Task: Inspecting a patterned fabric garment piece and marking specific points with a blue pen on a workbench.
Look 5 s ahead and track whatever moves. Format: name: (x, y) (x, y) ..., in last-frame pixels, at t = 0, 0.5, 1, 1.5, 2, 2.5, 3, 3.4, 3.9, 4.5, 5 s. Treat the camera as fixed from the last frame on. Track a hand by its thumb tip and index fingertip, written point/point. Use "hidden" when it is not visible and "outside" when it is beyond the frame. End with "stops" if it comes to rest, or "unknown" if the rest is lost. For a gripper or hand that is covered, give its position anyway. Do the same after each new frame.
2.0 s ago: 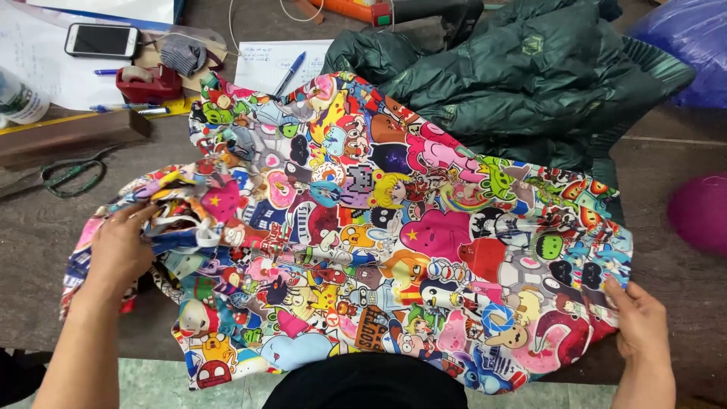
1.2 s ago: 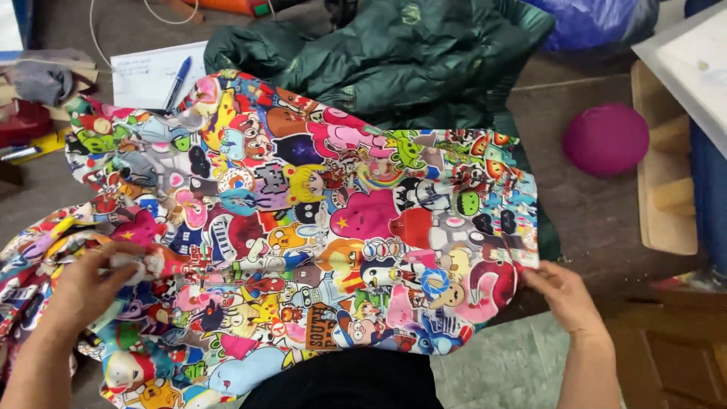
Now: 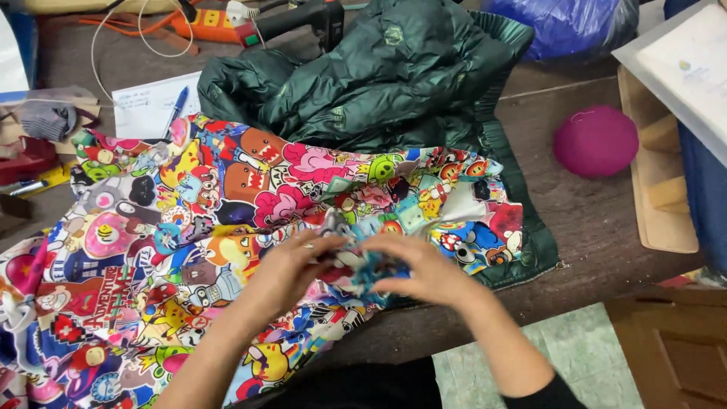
colorful cartoon-print hoodie: (239, 256) (248, 256) (249, 252) (249, 250) (249, 250) (246, 253) (223, 252) (241, 255) stops
left hand: (332, 264)/(347, 240) (260, 253)/(265, 244) (261, 249)/(260, 247) (255, 250)/(257, 252) (259, 252)/(259, 250) (278, 282)/(271, 264) (228, 227)/(227, 217) (237, 208)/(231, 180) (241, 209)/(240, 189) (241, 220)/(239, 206) (268, 235)/(261, 212)
right hand: (374, 291)/(360, 251) (465, 245)/(451, 227) (432, 207)/(426, 203) (420, 194)/(412, 187) (408, 217)/(398, 210) (400, 201)/(387, 191) (475, 189)/(478, 190) (469, 207)/(478, 209) (462, 206)/(469, 207) (461, 214)/(465, 203) (460, 220)/(464, 209)

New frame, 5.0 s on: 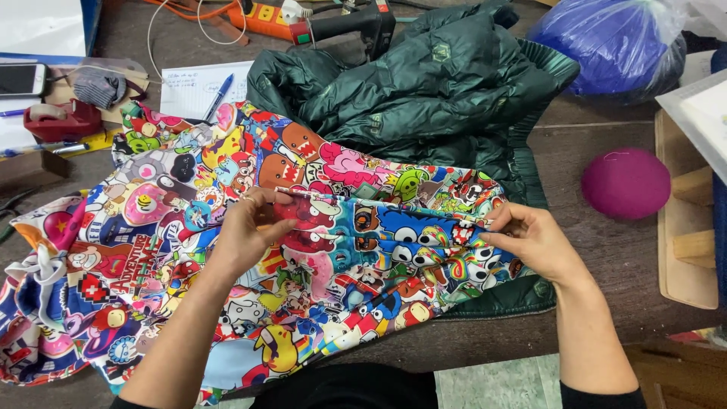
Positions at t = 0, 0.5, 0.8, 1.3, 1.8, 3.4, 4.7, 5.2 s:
colorful cartoon-print hoodie: (267, 244) (265, 244) (266, 244) (267, 241) (269, 237) (268, 238) (309, 91) (242, 197)
left hand: (297, 228)/(293, 205) (292, 232)/(286, 201) (279, 229)/(287, 189) (447, 260)/(450, 209) (434, 210)/(423, 224) (417, 272)/(401, 229) unknown
right hand: (483, 241)/(489, 231) (478, 257)/(479, 251) (480, 265)/(477, 260) (473, 267)/(473, 265) (482, 252)/(469, 243) (480, 229)/(474, 224) (580, 31)/(579, 29) (438, 115)/(412, 108)

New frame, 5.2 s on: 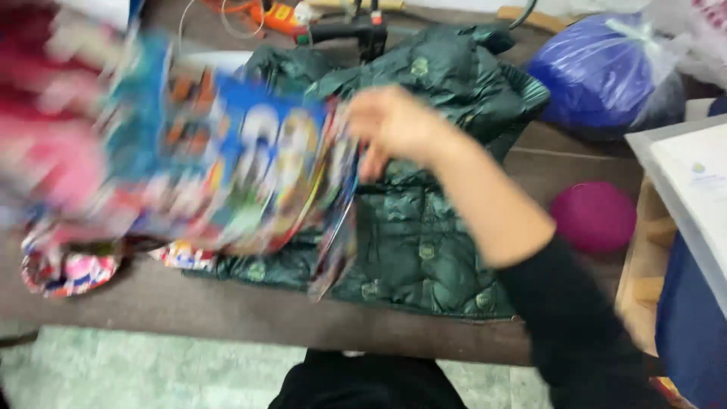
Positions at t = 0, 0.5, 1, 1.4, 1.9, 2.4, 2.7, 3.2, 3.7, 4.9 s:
colorful cartoon-print hoodie: (170, 165) (297, 151) (301, 185) (308, 185) (312, 190) (315, 187) (316, 188) (320, 190) (303, 196) (297, 198)
right hand: (354, 125)/(338, 116) (540, 66)/(529, 57) (490, 184)/(487, 186) (497, 176)/(491, 176) (497, 178)/(493, 177) (522, 168)/(517, 164) (481, 190)/(485, 191) (474, 210)/(472, 204) (500, 162)/(509, 157) (487, 170)/(490, 164)

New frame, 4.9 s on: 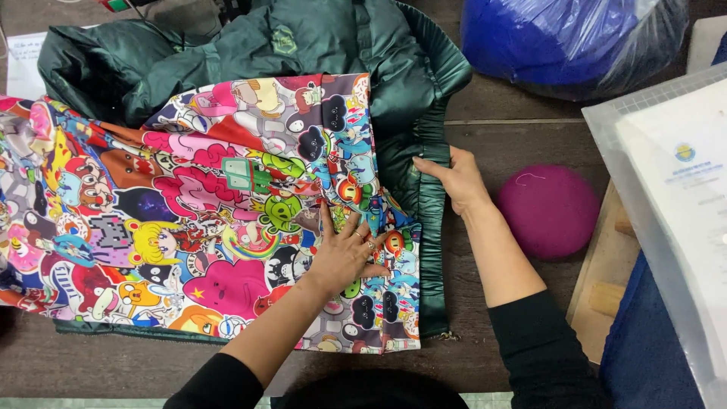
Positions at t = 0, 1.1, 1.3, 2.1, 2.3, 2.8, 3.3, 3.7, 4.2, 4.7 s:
colorful cartoon-print hoodie: (193, 216) (198, 217) (193, 227) (213, 204) (214, 211) (217, 217) (209, 218) (204, 223) (218, 227) (198, 230)
left hand: (388, 275)/(386, 234) (368, 317)/(371, 280) (304, 354)/(307, 324) outside/(13, 299) outside/(5, 295) (18, 322)/(33, 319) outside outside outside outside
right hand: (410, 164)/(417, 154) (437, 172)/(432, 163) (424, 191)/(425, 182) (302, 232)/(325, 210) (295, 230)/(327, 208) (273, 236)/(317, 209) (277, 235)/(319, 209) (284, 232)/(318, 210) (290, 231)/(319, 212) (301, 233)/(310, 221)

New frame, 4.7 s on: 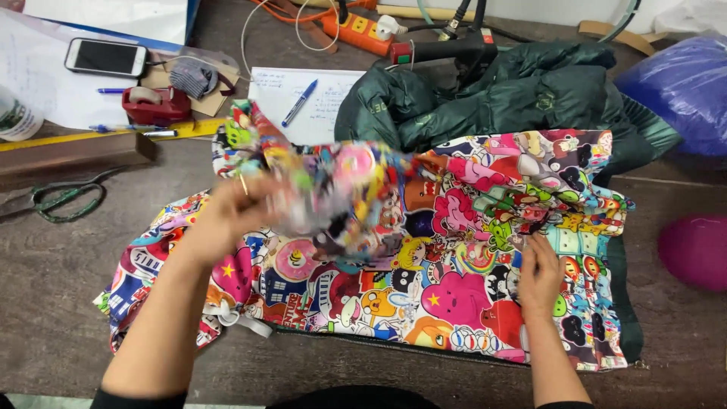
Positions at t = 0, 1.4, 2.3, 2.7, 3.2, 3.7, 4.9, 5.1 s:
colorful cartoon-print hoodie: (398, 244) (406, 251) (399, 209) stops
left hand: (276, 211)/(292, 188) (245, 179)/(247, 177) (163, 275)/(126, 256) (93, 365)/(90, 343) outside outside outside outside
right hand: (527, 249)/(527, 241) (379, 244)/(378, 242) (320, 183)/(307, 166) (107, 260)/(121, 272) outside outside outside outside

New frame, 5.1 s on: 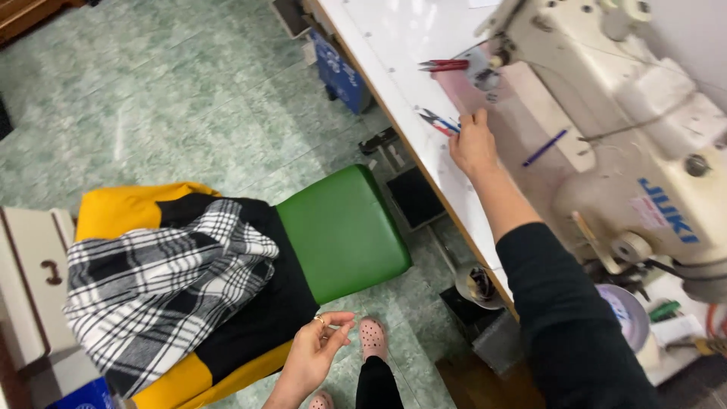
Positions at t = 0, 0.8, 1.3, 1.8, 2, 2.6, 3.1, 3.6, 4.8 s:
red and blue thread snips: (441, 123) (469, 246) (504, 239) (520, 273) (591, 386) outside outside outside outside
small blue marking pen: (502, 164) (483, 257) (516, 246) (540, 286) outside outside outside outside outside
left hand: (348, 327)/(354, 319) (364, 377)/(370, 363) (399, 386)/(406, 374) (432, 333)/(438, 322) (452, 391)/(460, 380) outside outside outside outside
right hand: (456, 134)/(461, 124) (461, 249)/(454, 243) (504, 240)/(507, 252) (506, 278)/(507, 277) (567, 379)/(566, 373) outside outside outside outside

